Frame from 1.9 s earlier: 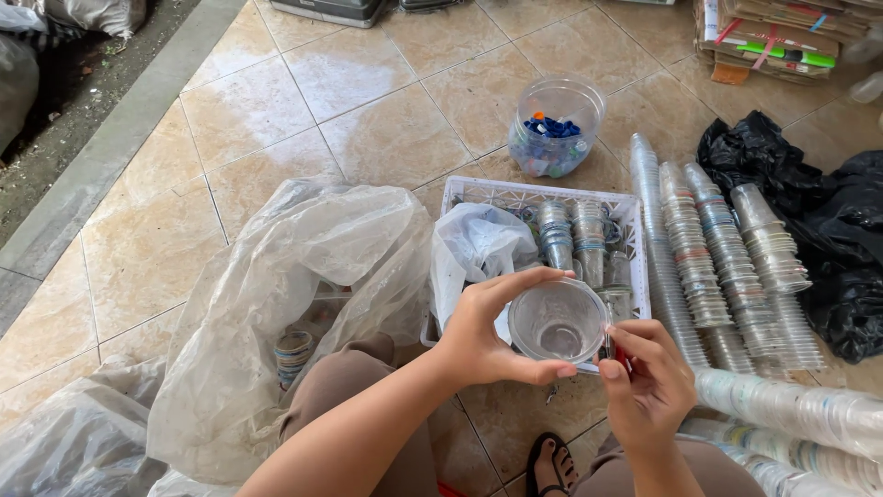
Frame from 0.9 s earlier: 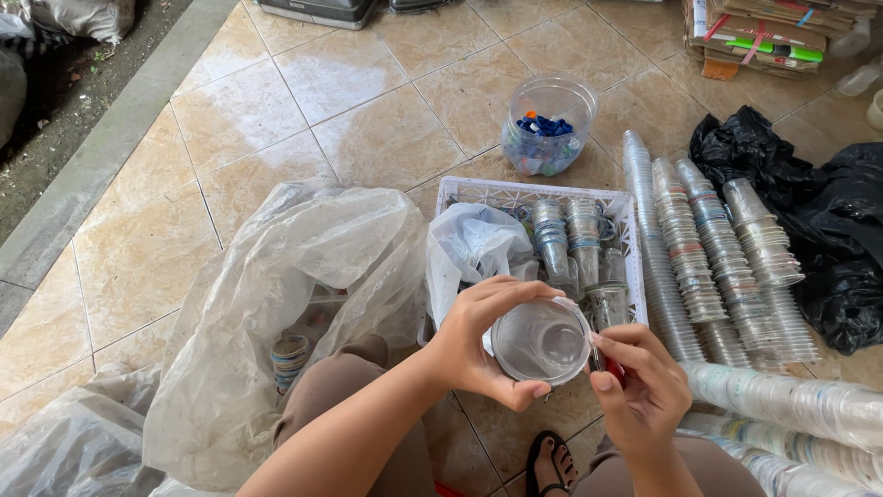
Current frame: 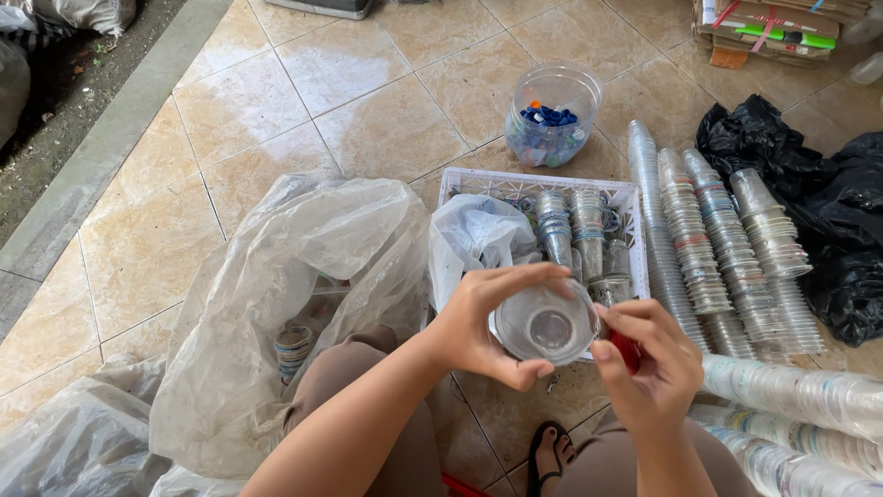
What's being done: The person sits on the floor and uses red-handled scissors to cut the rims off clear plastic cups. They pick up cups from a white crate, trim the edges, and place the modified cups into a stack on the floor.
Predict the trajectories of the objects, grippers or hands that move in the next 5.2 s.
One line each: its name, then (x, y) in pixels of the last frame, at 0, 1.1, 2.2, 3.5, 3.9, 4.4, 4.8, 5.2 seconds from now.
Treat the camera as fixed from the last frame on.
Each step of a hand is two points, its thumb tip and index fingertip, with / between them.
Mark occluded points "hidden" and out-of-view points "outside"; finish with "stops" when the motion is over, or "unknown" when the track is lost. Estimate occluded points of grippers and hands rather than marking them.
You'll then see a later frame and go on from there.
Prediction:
red-handled cutter: (621, 345) (612, 326) (599, 323) (611, 324) (619, 321) (642, 328) (636, 327) (656, 325)
clear plastic cup: (546, 320) (544, 295) (533, 300) (542, 280) (554, 286) (559, 293) (562, 282) (584, 269)
left hand: (547, 372)/(566, 272) (562, 339)/(528, 227) (554, 338)/(545, 256) (566, 323)/(552, 223) (566, 320)/(566, 237) (581, 340)/(563, 230) (584, 336)/(561, 219) (542, 270)/(549, 255)
right hand: (590, 342)/(597, 313) (589, 321)/(591, 296) (571, 317)/(577, 293) (576, 319)/(590, 295) (581, 309)/(599, 285) (595, 314)/(605, 288) (599, 299)/(602, 295) (626, 288)/(627, 289)

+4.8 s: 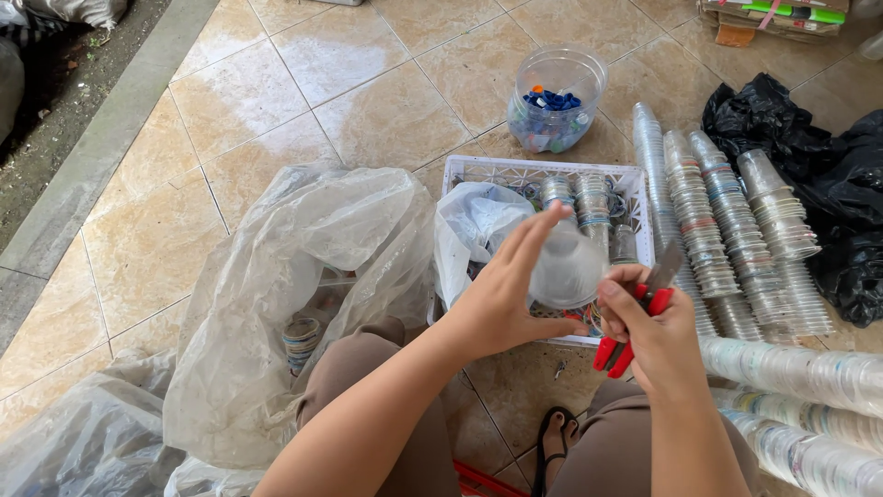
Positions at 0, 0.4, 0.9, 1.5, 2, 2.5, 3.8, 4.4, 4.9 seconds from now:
red-handled cutter: (640, 312) (661, 310) (661, 305) (642, 327) (667, 314) (648, 313) (646, 325) (646, 326) (640, 345)
clear plastic cup: (564, 268) (587, 254) (589, 256) (565, 258) (569, 272) (573, 265) (570, 292) (571, 283) (591, 301)
left hand: (588, 322)/(563, 203) (544, 256)/(551, 240) (551, 264)/(551, 250) (539, 263)/(553, 213) (531, 273)/(565, 229) (553, 278)/(569, 227) (587, 327)/(565, 246) (590, 314)/(584, 238) (583, 343)/(565, 245)
right hand: (603, 284)/(605, 280) (629, 273)/(630, 274) (636, 267)/(640, 263) (652, 292)/(619, 264) (699, 296)/(645, 253) (603, 291)/(605, 296) (621, 301)/(611, 291) (611, 310)/(611, 297) (600, 353)/(628, 323)

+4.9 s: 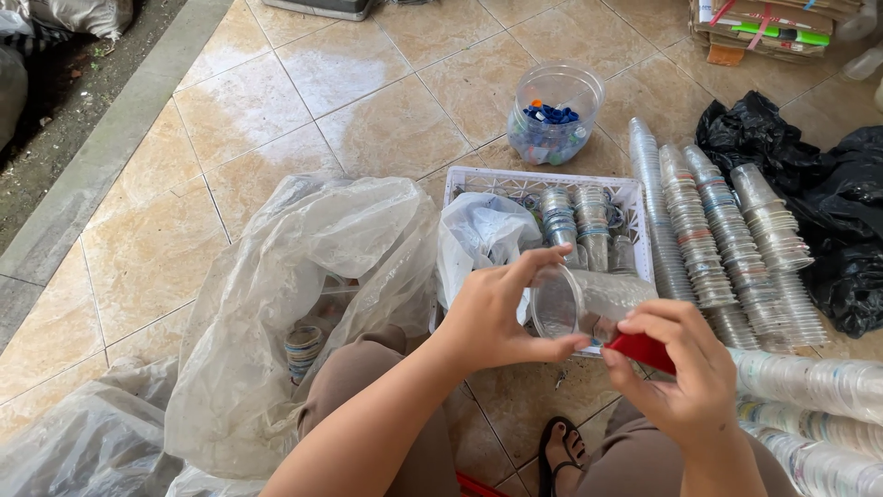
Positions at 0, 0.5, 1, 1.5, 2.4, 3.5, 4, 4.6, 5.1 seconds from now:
clear plastic cup: (590, 301) (601, 317) (598, 318) (589, 323) (593, 320) (597, 317) stops
left hand: (583, 342)/(565, 247) (582, 368)/(586, 256) (571, 367)/(591, 259) (567, 363)/(583, 269) (564, 365)/(590, 269) (559, 367)/(600, 265) (559, 367)/(596, 286) (561, 369)/(596, 284) (561, 371)/(594, 278)
right hand: (599, 353)/(626, 324) (613, 365)/(626, 337) (613, 362)/(622, 333) (605, 360)/(614, 333) (612, 364)/(622, 335) stops

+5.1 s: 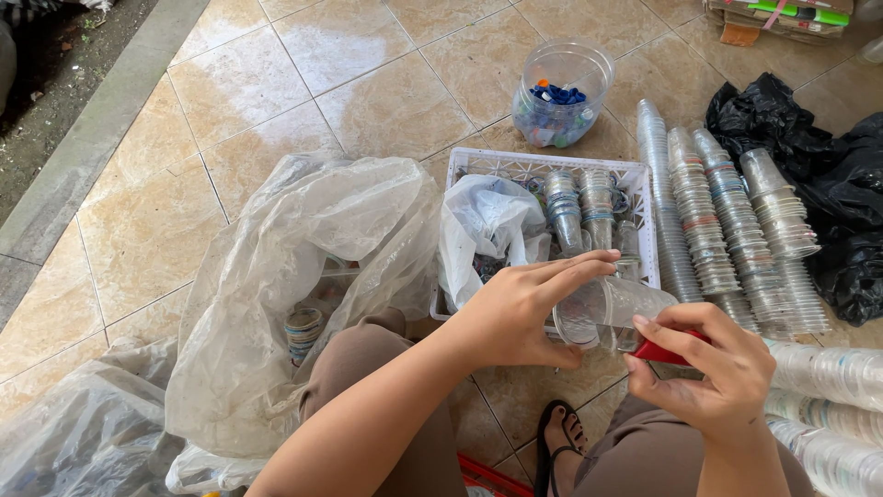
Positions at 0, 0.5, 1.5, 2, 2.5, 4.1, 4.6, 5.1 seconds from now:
red-handled cutter: (660, 348) (657, 344) (692, 332) (667, 324) (716, 283) hidden (638, 311) (574, 297)
clear plastic cup: (613, 309) (605, 310) (601, 299) (602, 291) (587, 274) hidden hidden hidden
left hand: (570, 360)/(607, 267) (564, 359)/(606, 270) (584, 347)/(597, 250) (588, 328)/(601, 252) (579, 317)/(567, 220) (580, 353)/(570, 255) (558, 353)/(545, 286) (583, 333)/(575, 280)
right hand: (626, 354)/(639, 322) (622, 347)/(633, 319) (635, 340)/(655, 294) (630, 294)/(633, 306) (669, 269)/(678, 263) unknown

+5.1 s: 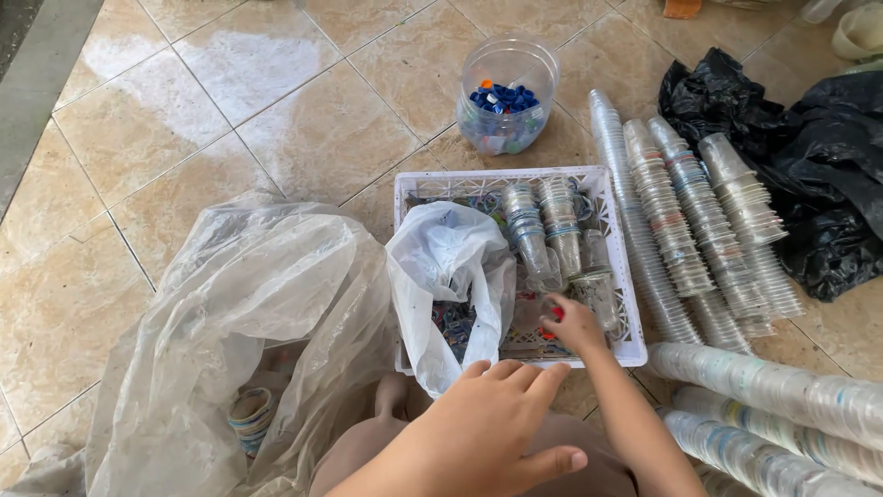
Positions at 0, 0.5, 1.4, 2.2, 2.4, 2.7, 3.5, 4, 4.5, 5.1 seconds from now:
red-handled cutter: (553, 320) outside outside (772, 412) (685, 364) (612, 352) (573, 322) (619, 366) (653, 358) (641, 334)
brownish clear plastic cup: (528, 312) outside outside outside stops
short stack of blue-rimmed cups: (526, 231) (526, 231) (526, 231) (526, 231) (526, 231) (526, 231) (543, 240) (588, 283) (616, 328) (597, 334)
clear plastic cup: hidden hidden hidden hidden hidden hidden hidden (570, 246) (599, 296) (559, 280)
left hand: (579, 454)/(559, 365) (548, 369)/(530, 307) (542, 356)/(524, 305) (556, 365)/(528, 311) (572, 372)/(541, 312) (582, 364)/(561, 304) (554, 373)/(543, 318) (575, 345)/(527, 240) (582, 334)/(581, 265) (554, 333)/(551, 298)
right hand: (545, 320)/(547, 297) outside outside (728, 397)/(750, 385) (652, 357)/(672, 350) (587, 322)/(589, 321) (572, 278)/(572, 286) (632, 335)/(615, 328) (655, 304)/(645, 294) (615, 327)/(624, 325)

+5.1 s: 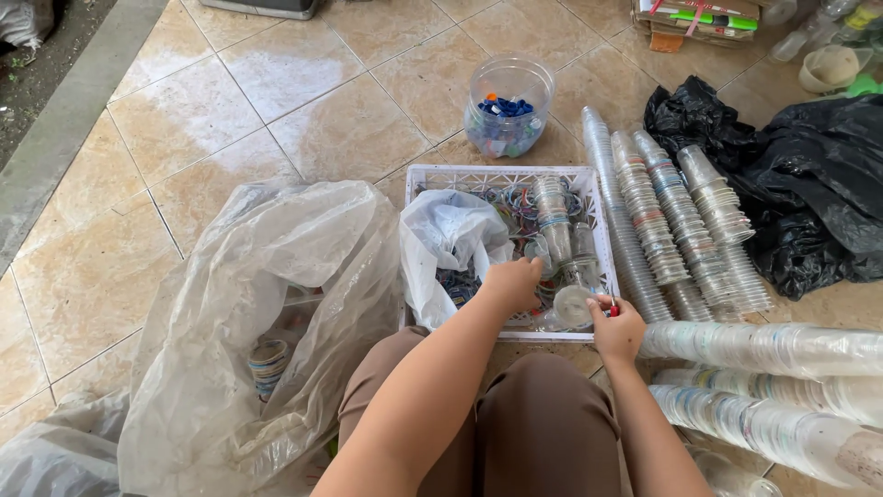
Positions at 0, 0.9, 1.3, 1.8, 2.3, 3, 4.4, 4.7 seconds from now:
red-handled cutter: (613, 309) (645, 292) (621, 320) (544, 310) (579, 303) (622, 297) (644, 290) (622, 294)
clear plastic cup: (538, 257) (576, 279) (519, 273) (508, 260) (504, 240) (520, 243) (592, 238) (562, 263)
left hand: (533, 305)/(531, 274) (584, 305)/(581, 231) (536, 293)/(527, 230) (505, 243)/(520, 219) (526, 231)/(545, 220) (552, 278)/(507, 180) (397, 162)/(473, 142) (539, 297)/(567, 214)
right hand: (589, 303)/(598, 302) (656, 239)/(627, 235) (607, 272)/(595, 256) (523, 313)/(528, 293) (547, 297)/(559, 276) (613, 275)/(595, 261) (631, 259)/(631, 257) (594, 269)/(598, 271)

